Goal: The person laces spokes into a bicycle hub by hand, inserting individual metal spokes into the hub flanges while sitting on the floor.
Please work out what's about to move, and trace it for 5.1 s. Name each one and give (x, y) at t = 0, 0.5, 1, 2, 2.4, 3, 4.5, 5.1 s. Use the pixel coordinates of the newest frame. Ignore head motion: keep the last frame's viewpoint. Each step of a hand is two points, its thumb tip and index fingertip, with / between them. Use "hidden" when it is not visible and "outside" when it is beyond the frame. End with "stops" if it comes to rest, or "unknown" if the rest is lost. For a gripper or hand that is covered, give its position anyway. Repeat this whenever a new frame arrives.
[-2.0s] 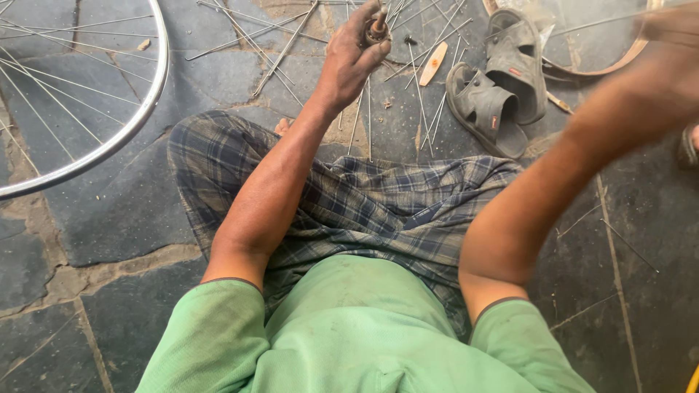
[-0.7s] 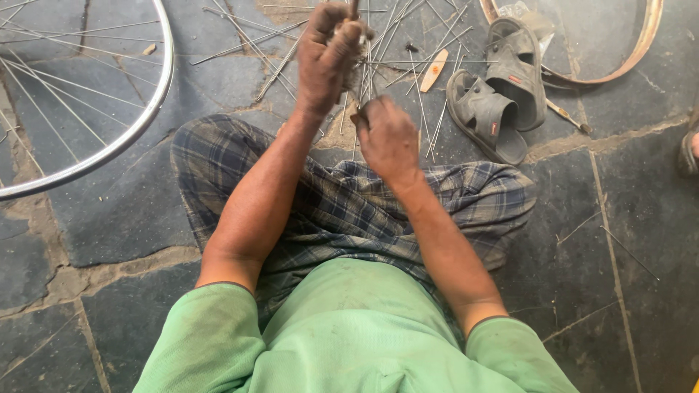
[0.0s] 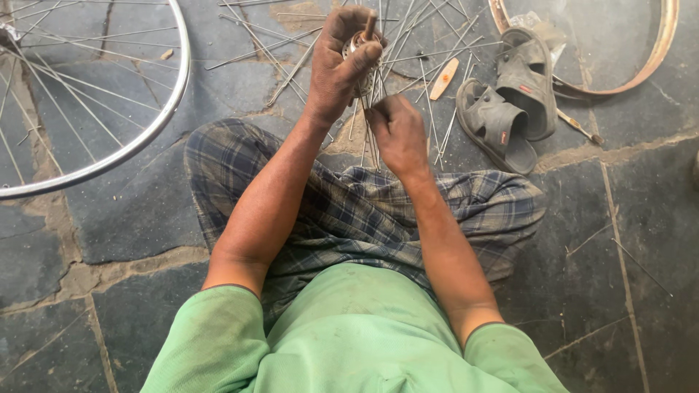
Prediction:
metal bicycle hub: (364, 60) (355, 46) (363, 64) (350, 61) (355, 61) (354, 67) (351, 64) (348, 66)
left hand: (378, 48)/(371, 19) (363, 31)/(355, 3) (374, 40)/(368, 12) (357, 29)/(355, 27) (354, 25)/outside (357, 26)/(357, 17) (341, 19)/(345, 10) (333, 27)/(338, 5)
right hand: (368, 113)/(373, 116) (362, 143)/(370, 138) (370, 121)/(376, 120) (380, 134)/(386, 132) (370, 128)/(375, 133) (373, 117)/(369, 114) (369, 111)/(369, 116) (367, 128)/(366, 131)

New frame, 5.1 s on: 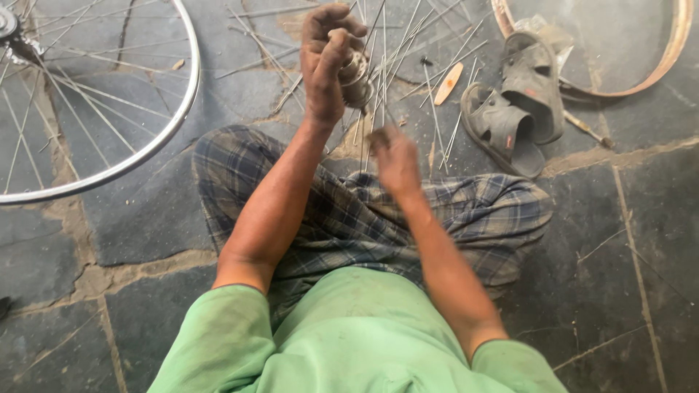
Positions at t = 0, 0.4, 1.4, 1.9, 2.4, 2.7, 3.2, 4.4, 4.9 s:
metal bicycle hub: (354, 76) (360, 88) (393, 75) (362, 59) (356, 58) (357, 49) (350, 54) (343, 50) (336, 45)
left hand: (339, 39)/(344, 19) (343, 43)/(369, 23) (402, 78)/(402, 62) (355, 45)/(371, 28) (342, 41)/(363, 29) (362, 40)/(363, 22) (331, 30)/(356, 19) (301, 34)/(345, 15) (295, 38)/(324, 17)
right hand: (375, 135)/(373, 139) (377, 137)/(368, 138) (446, 60)/(455, 47) (385, 154)/(386, 142) (389, 159)/(386, 148) (409, 166)/(413, 137) (434, 140)/(463, 102) (418, 140)/(423, 136) (355, 168)/(364, 146)

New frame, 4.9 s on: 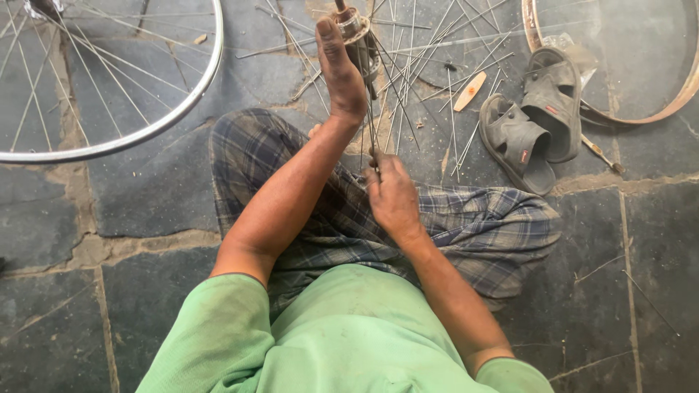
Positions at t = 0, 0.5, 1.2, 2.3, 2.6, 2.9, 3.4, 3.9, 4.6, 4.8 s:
metal bicycle hub: (359, 46) (376, 53) (392, 61) (394, 58) (386, 47) (382, 54) (383, 62) (383, 66) (384, 64) (390, 58)
left hand: (322, 33)/(350, 16) (353, 33)/(372, 24) (384, 54)/(396, 28) (375, 59)/(390, 18) (371, 51)/(379, 0) (375, 35)/(389, 5) (374, 32)/(395, 14) (382, 44)/(398, 25) (385, 37)/(394, 26) (402, 49)/(404, 37)
right hand: (363, 170)/(373, 149) (371, 144)/(374, 135) (379, 140)/(378, 145) (367, 140)/(380, 117) (380, 135)/(389, 121) (434, 114)/(445, 102) (400, 125)/(420, 119) (430, 125)/(436, 120) (408, 146)/(418, 127) (464, 122)/(472, 99)

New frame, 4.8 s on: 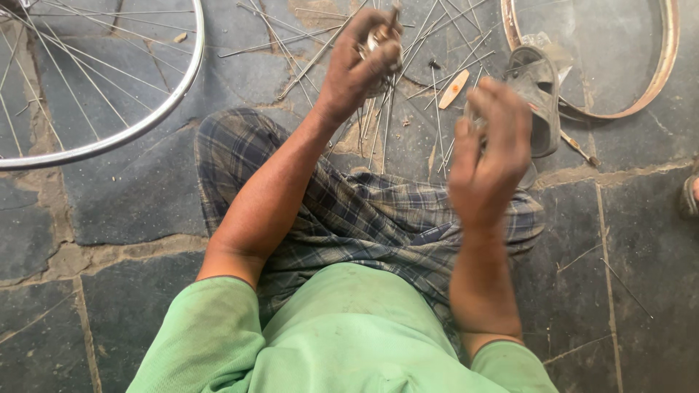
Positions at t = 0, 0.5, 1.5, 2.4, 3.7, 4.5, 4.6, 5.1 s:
metal bicycle hub: (382, 55) (391, 72) (395, 72) (384, 76) (414, 98) (379, 103) (379, 104) (385, 108)
thin metal spoke: hidden (425, 182) (428, 89) hidden hidden hidden hidden hidden
left hand: (395, 45)/(396, 32) (391, 49)/(409, 55) (397, 52)/(418, 48) (368, 48)/(397, 43) (421, 114)/(417, 82) (397, 79)/(392, 82) (393, 77)/(392, 86) (378, 73)/(396, 69)
right hand: (457, 119)/(465, 96) (414, 132)/(407, 128) (435, 95)/(451, 95) (392, 115)/(398, 107) (429, 80)/(428, 87) outside (608, 103)/(636, 85) (364, 137)/(388, 116)

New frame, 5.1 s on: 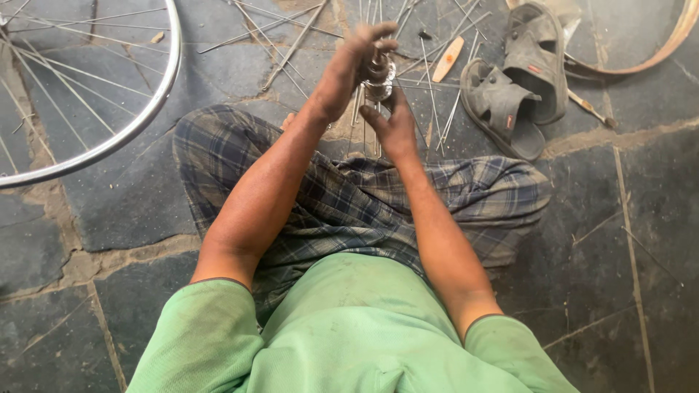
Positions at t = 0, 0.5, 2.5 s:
metal bicycle hub: (378, 74) (376, 80) (405, 85)
left hand: (360, 38)/(386, 28) (365, 26)/(371, 19) (346, 22)/(320, 4)
right hand: (361, 108)/(386, 82) (364, 109)/(381, 88) (398, 111)/(407, 92)

